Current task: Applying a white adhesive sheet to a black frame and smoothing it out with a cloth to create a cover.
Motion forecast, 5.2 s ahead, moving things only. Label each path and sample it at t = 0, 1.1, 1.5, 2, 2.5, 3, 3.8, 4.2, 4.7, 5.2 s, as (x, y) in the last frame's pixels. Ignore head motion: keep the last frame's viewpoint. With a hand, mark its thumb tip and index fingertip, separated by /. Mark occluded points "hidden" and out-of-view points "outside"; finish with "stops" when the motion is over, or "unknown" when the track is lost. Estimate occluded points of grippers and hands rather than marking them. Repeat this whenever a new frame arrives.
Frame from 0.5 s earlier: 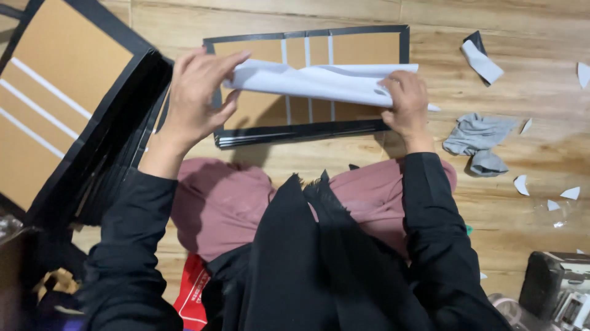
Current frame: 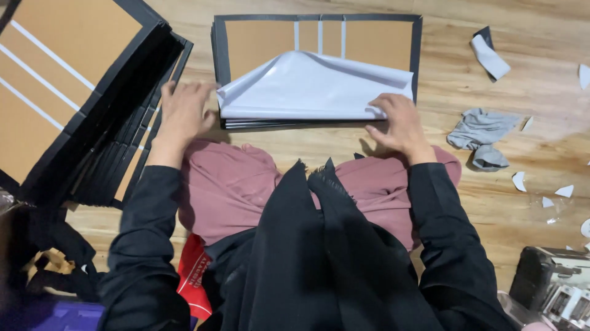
white glossy adhesive sheet: (315, 89) (315, 94) (315, 72) (315, 69) (315, 61) (332, 83) (317, 63) stops
left hand: (208, 112)/(218, 87) (214, 86)/(213, 83) (227, 38)/(218, 51) (225, 38)/(222, 36) (221, 35)/(218, 35) (211, 44)/(207, 46) (224, 32)/(220, 40) (225, 36)/(218, 42) (226, 31)/(219, 41) (225, 31)/(218, 43)
right hand: (367, 127)/(371, 106) (428, 68)/(426, 70) (414, 42)/(421, 29) (412, 33)/(411, 35) (409, 27)/(412, 15) (473, 44)/(482, 69) (413, 29)/(420, 36) (412, 31)/(421, 37) (415, 33)/(432, 44) (413, 33)/(430, 45)

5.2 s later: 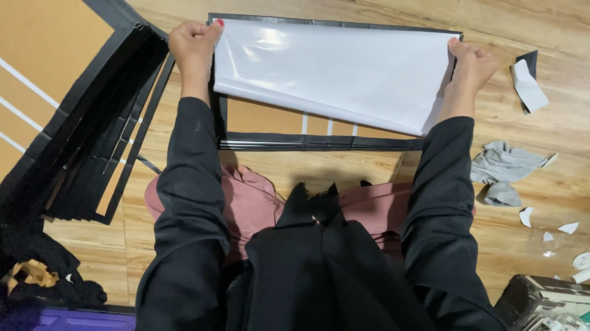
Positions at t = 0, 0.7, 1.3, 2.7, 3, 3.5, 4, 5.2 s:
white glossy adhesive sheet: (332, 74) (335, 74) (334, 75) (337, 79) (336, 90) (333, 97) (339, 92) (336, 85)
left hand: (221, 22)/(213, 38) (219, 21)/(213, 37) (221, 22)/(213, 35) (297, 119)/(300, 80) (288, 157)/(295, 122) (279, 174)/(289, 132) (343, 86)/(349, 55) (327, 78)/(312, 44)
right hand: (452, 40)/(471, 61) (453, 40)/(472, 59) (451, 40)/(462, 48) (374, 105)/(391, 70) (351, 163)/(355, 129) (347, 177)/(351, 142) (343, 84)/(349, 54) (366, 78)/(400, 58)

